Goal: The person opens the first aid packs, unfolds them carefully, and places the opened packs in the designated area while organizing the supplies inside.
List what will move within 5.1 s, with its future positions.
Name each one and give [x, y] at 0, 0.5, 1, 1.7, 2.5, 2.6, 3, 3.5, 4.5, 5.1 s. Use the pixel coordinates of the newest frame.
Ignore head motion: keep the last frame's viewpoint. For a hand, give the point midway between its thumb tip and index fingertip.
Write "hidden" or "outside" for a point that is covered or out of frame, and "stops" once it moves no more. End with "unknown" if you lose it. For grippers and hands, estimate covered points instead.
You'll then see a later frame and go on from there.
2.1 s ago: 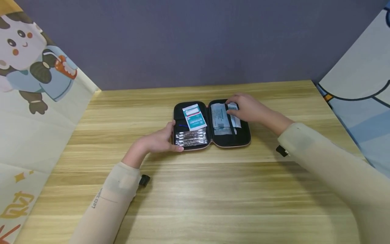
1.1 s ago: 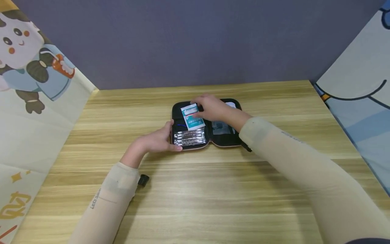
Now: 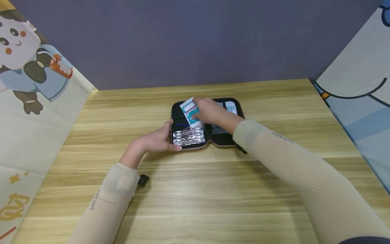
teal and white packet: [191, 113] [206, 100] [233, 107] [236, 112] [234, 114] [230, 114] [224, 115] [223, 115] [220, 115] [219, 112]
right hand: [193, 108] [208, 95] [236, 103] [238, 110] [232, 111] [232, 107] [231, 110] [230, 109] [228, 103] [196, 135]

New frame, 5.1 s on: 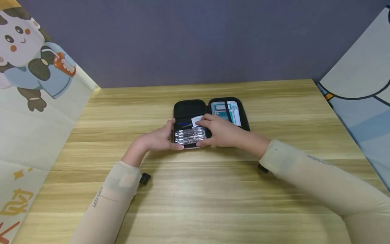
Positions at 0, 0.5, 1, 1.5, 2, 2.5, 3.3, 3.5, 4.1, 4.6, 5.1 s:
clear pack of cotton swabs: [191, 136] [193, 134] [201, 121] [220, 120] [236, 115] [250, 126] [241, 133] [234, 134] [231, 134] [229, 134] [227, 134]
right hand: [198, 135] [197, 135] [211, 125] [221, 120] [240, 114] [257, 124] [248, 130] [241, 132] [248, 132] [241, 135] [238, 132]

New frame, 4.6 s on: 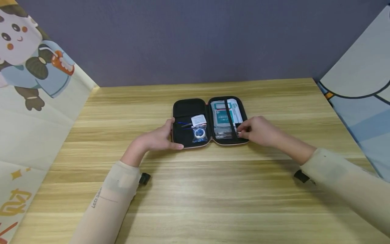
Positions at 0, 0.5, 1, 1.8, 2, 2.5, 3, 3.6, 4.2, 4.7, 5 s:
clear pack of cotton swabs: [229, 134] [227, 134] hidden hidden hidden [222, 137] stops
wrapped tape roll: [199, 133] [199, 133] [199, 133] [193, 136] [193, 129] [192, 124] [193, 123] [197, 127] [198, 137] stops
right hand: [240, 134] [238, 131] [209, 129] [196, 138] [195, 132] [195, 125] [197, 123] [203, 131] [196, 135] [193, 143] [195, 141]

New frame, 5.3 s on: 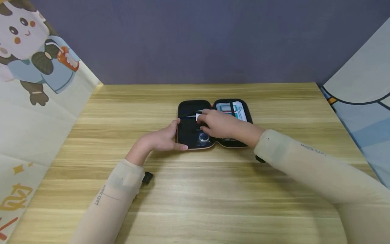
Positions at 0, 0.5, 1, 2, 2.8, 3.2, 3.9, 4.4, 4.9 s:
small white alcohol wipe sachet: [199, 117] [200, 116] [201, 116] [200, 118] [194, 121] [192, 124] [190, 138] stops
small orange-handled scissors: [195, 116] [196, 116] [196, 117] [198, 123] [204, 125] hidden hidden [199, 124] [199, 124]
right hand: [201, 128] [207, 119] [205, 119] [204, 123] [196, 115] [193, 118] [189, 131] [197, 122] [204, 127]

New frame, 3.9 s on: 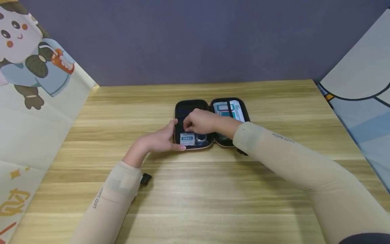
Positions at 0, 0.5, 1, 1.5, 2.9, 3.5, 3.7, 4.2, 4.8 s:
small orange-handled scissors: hidden [197, 125] [196, 124] [195, 122] [198, 114] stops
blue plastic tweezers: [187, 118] [187, 118] [187, 118] [187, 118] [190, 111] stops
right hand: [186, 132] [194, 123] [202, 127] [200, 125] [205, 118] [203, 113] [202, 113] [205, 116] [204, 113]

